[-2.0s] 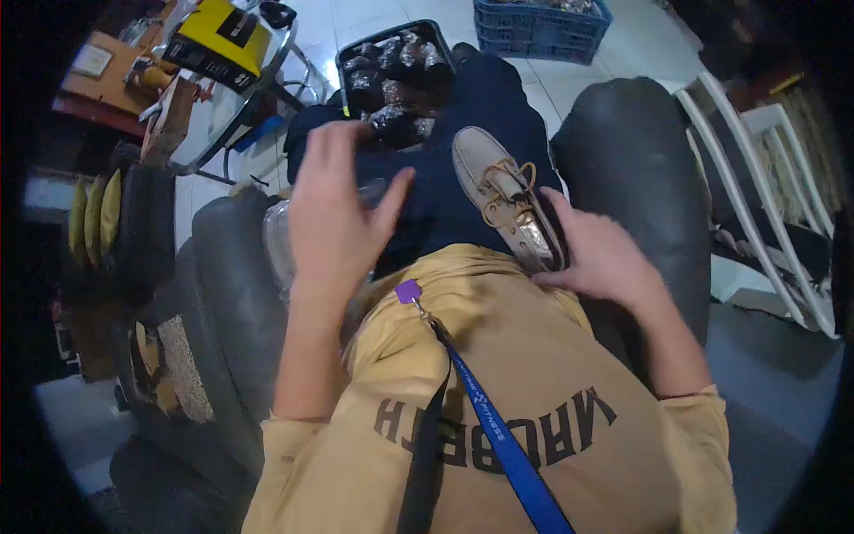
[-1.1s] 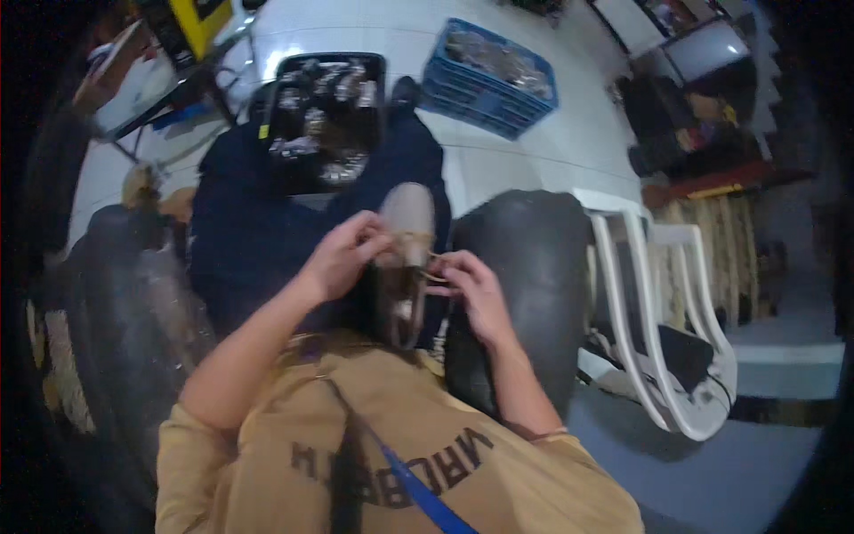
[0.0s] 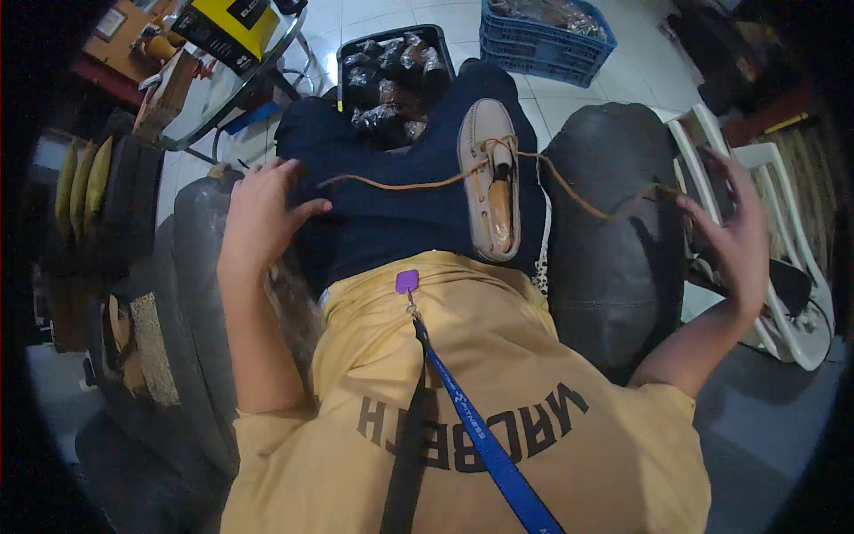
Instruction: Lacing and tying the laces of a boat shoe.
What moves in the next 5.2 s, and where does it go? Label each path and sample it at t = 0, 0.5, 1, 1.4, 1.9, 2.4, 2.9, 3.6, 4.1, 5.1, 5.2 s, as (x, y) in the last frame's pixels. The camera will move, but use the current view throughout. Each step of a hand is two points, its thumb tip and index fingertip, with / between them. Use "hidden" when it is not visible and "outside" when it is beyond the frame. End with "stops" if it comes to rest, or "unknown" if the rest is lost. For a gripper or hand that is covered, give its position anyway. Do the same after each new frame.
beige boat shoe: (490, 178) (495, 178) (489, 181) (491, 180) (492, 180) (491, 180) (492, 180) (491, 180) (495, 181) (502, 210) (499, 212)
tan leather shoelace: (504, 150) (507, 145) (502, 149) (497, 147) (498, 146) (498, 147) (499, 147) (514, 150) (524, 133) hidden hidden
left hand: (321, 201)/(299, 173) (505, 178)/(485, 142) (487, 182)/(474, 164) (479, 169)/(477, 149) (479, 169)/(479, 160) (484, 158)/(486, 176) (479, 182)/(469, 169) (483, 143)/(477, 149) (497, 168)/(496, 152) (497, 164)/(494, 146) (494, 162)/(491, 145)
right hand: (688, 194)/(706, 155) (526, 162)/(529, 146) (528, 172)/(532, 162) (531, 172)/(534, 159) (532, 165)/(529, 152) (527, 159)/(528, 153) (530, 165)/(533, 151) (551, 134)/(537, 137) (613, 95)/(630, 44) (320, 162)/(354, 138) (301, 182)/(333, 153)

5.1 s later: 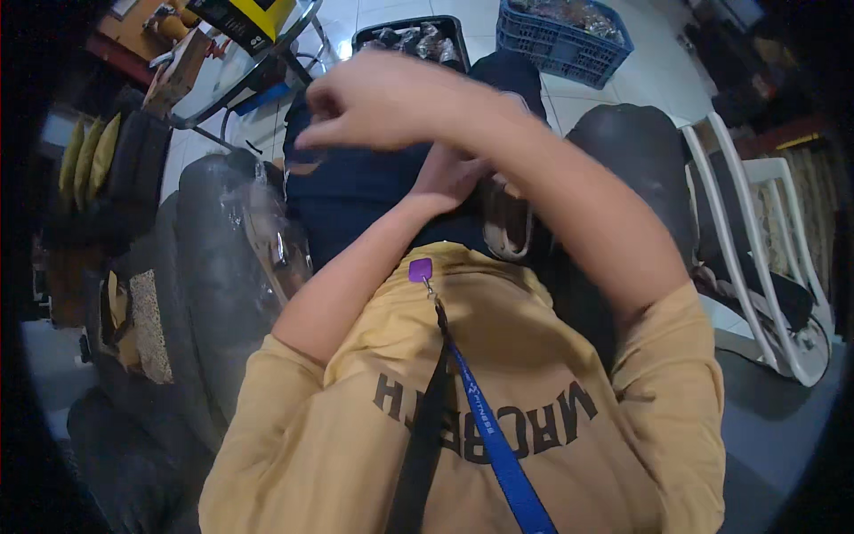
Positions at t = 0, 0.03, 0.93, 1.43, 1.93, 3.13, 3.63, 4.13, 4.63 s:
beige boat shoe: (508, 203) (505, 205) (505, 175) (508, 178) (508, 118) (527, 100) (514, 108) stops
tan leather shoelace: hidden hidden (518, 140) (519, 139) (513, 78) (534, 75) (534, 76) (527, 82) (532, 85)
left hand: (506, 156)/(503, 139) (503, 154)/(501, 137) (508, 151)/(505, 142) (510, 142)/(509, 142) (506, 77)/(505, 83) (522, 74)/(523, 71) (523, 69)/(525, 71) (514, 70)/(517, 71) (517, 76)/(520, 75)
right hand: (327, 143)/(363, 121) (307, 162)/(341, 135) (526, 146)/(530, 137) (529, 145)/(528, 136) (517, 70)/(516, 74) (543, 77)/(539, 74) stops

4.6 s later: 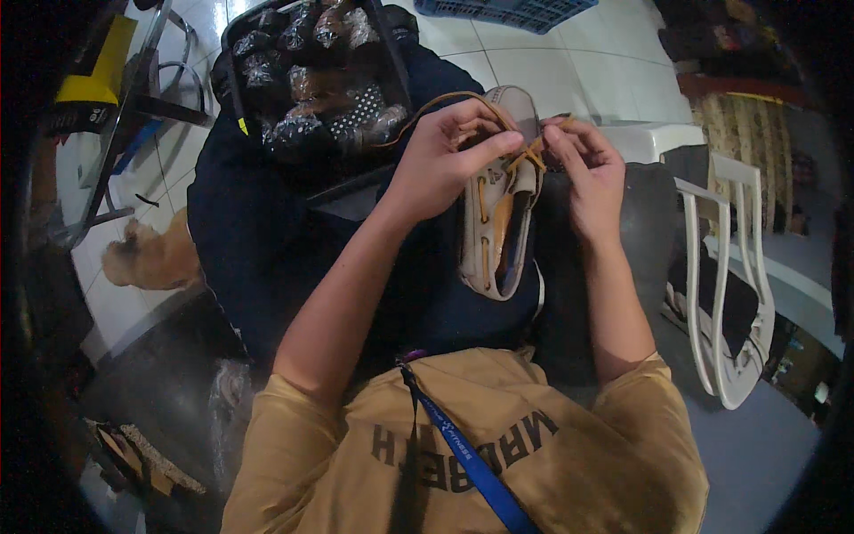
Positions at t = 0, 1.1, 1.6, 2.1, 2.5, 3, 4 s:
tan leather shoelace: (532, 148) (531, 137) (540, 131) (538, 139) (539, 141) (538, 139) (546, 141)
left hand: (515, 140)/(515, 130) (505, 124)/(494, 113) (524, 164)/(529, 130) (528, 159)/(522, 130) (529, 155)/(516, 132) (520, 150)/(518, 129) (515, 144)/(511, 127)
right hand: (550, 133)/(545, 122) (534, 151)/(552, 135) (535, 143)/(549, 131) (558, 126)/(551, 122) (557, 132)/(551, 125) (549, 148)/(548, 126) (580, 174)/(603, 167)

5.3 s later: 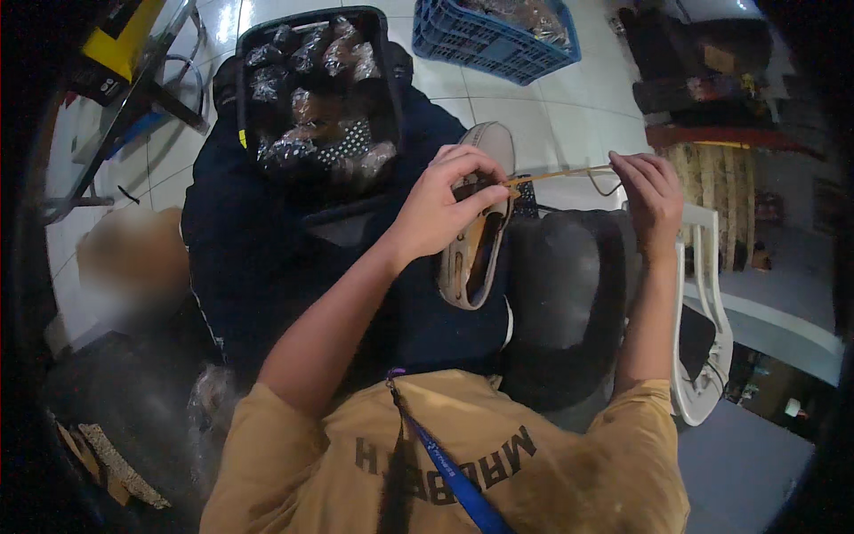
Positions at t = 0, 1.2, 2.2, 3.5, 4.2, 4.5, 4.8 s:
tan leather shoelace: (550, 176) (558, 185) (566, 182) (512, 204) (508, 188) (511, 197) (512, 201)
right hand: (620, 174)/(615, 151) (662, 206)/(661, 186) (699, 195)/(700, 176) (515, 186)/(518, 182) (518, 175)/(530, 148) (512, 226)/(523, 203) (528, 278)/(524, 266)

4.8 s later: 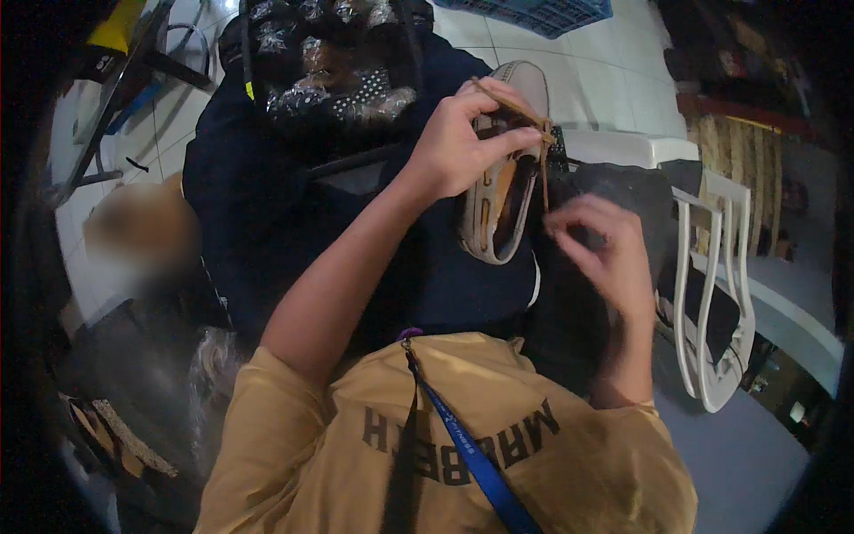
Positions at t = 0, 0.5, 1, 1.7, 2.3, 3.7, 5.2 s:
left hand: (527, 137)/(527, 121) (536, 154)/(540, 136) (539, 159)/(541, 145) (533, 150)/(534, 132) (535, 146)/(526, 126) (533, 147)/(530, 131) (527, 139)/(526, 125)
right hand: (561, 233)/(557, 220) (545, 290)/(540, 269) (527, 103)/(498, 76) (568, 91)/(578, 65) (540, 186)/(564, 166) (562, 134)/(564, 112) (547, 179)/(566, 129)

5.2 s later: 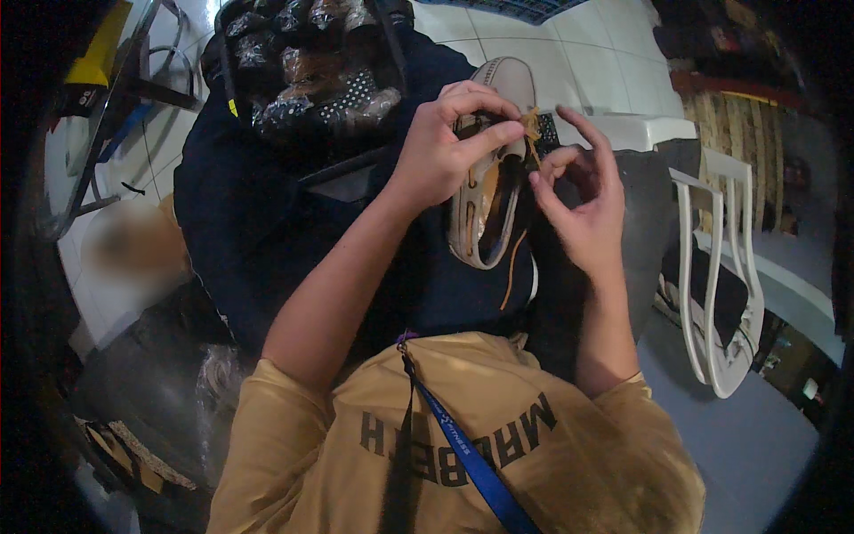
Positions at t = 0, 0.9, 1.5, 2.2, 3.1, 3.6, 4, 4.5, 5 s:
tan leather shoelace: (532, 136) (531, 145) (552, 153) (534, 120) (532, 129) (570, 150) (588, 157) (602, 163) (530, 141)
left hand: (512, 133)/(510, 118) (522, 137)/(521, 119) (523, 147)/(522, 125) (517, 139)/(508, 121) (518, 133)/(508, 119) (522, 131)/(508, 117) (515, 132)/(504, 118) stops
right hand: (534, 173)/(550, 119) (530, 203)/(540, 112) (595, 180)/(597, 108) (682, 97)/(742, 82) (539, 149)/(551, 133) (661, 224)/(655, 215) (730, 278)/(726, 266) (766, 308)/(765, 278) (714, 224)/(712, 207)

